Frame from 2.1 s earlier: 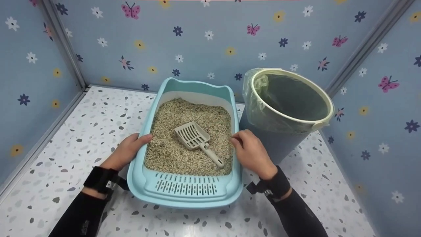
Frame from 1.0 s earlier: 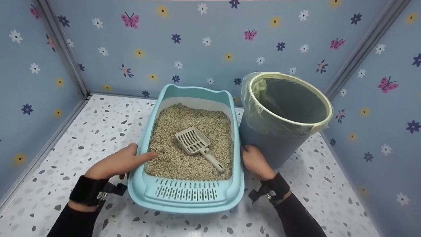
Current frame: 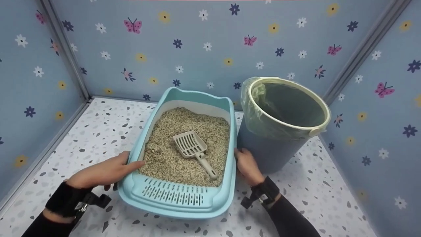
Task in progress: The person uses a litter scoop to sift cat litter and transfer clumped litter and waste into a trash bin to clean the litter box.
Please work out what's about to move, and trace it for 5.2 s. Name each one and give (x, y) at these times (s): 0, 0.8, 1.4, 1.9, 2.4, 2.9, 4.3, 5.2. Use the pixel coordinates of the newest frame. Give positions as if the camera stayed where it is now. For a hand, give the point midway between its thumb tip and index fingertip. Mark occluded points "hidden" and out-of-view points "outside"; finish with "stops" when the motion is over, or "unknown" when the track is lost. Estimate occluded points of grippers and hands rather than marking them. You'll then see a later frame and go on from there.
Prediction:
light blue litter box: (184, 154) (181, 155) (174, 155) (174, 155) (177, 156) (173, 155) (171, 152) (172, 151)
left hand: (136, 158) (127, 158) (120, 146) (115, 151) (109, 158) (102, 150) (102, 147) (110, 154)
right hand: (229, 148) (226, 148) (221, 155) (224, 149) (227, 142) (225, 149) (233, 152) (236, 151)

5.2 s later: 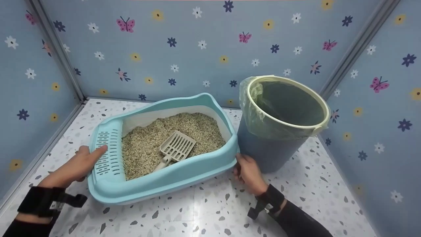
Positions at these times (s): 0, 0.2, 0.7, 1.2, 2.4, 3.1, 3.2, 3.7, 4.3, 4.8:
light blue litter box: (164, 149) (164, 150) (162, 148) (163, 145) (167, 145) (167, 146) (167, 146) (169, 146) (171, 146) (174, 146)
left hand: (104, 148) (104, 154) (103, 151) (102, 147) (97, 148) (95, 148) (94, 145) (93, 145) (101, 142) (104, 133)

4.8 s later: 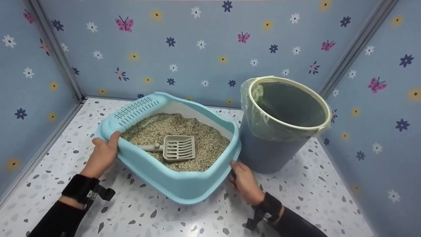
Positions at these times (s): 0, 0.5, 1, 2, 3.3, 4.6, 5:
light blue litter box: (173, 145) (174, 147) (176, 147) (178, 147) (182, 148) (183, 150) (184, 151)
left hand: (103, 133) (113, 136) (125, 140) (131, 132) (132, 136) (134, 136) (137, 137)
right hand: (227, 161) (230, 158) (232, 156) (234, 161) (229, 152) (229, 157) (230, 162)

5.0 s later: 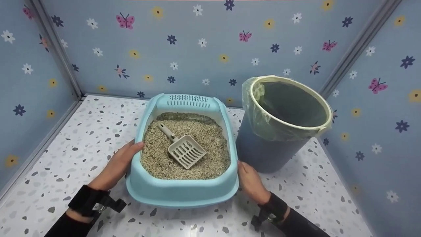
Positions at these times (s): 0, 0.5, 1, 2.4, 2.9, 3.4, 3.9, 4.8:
beige slotted litter scoop: (183, 147) (183, 147) (183, 147) (184, 151) (188, 144) (186, 131) (170, 115) (177, 115)
right hand: (230, 161) (223, 135) (184, 129) (174, 145) (181, 132) (191, 119) (181, 113) (192, 125)

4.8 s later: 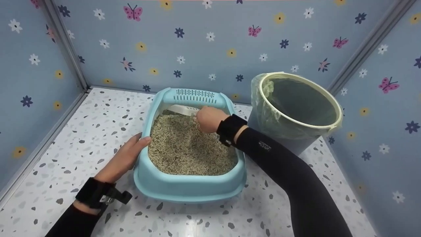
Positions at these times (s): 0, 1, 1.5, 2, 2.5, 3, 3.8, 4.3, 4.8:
beige slotted litter scoop: (189, 111) (181, 109) (172, 111) (175, 116) (181, 112) (184, 120) (180, 133) (207, 128) (194, 108)
right hand: (199, 121) (183, 118) (179, 118) (189, 118) (193, 115) (192, 115) (189, 124) (213, 118) (208, 109)

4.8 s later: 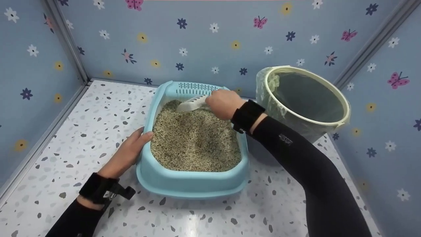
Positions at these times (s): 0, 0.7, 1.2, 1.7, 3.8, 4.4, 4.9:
beige slotted litter scoop: (197, 103) (208, 109) (212, 119) (229, 124) hidden (228, 134) (227, 134)
right hand: (211, 103) (213, 110) (220, 118) (224, 106) unknown

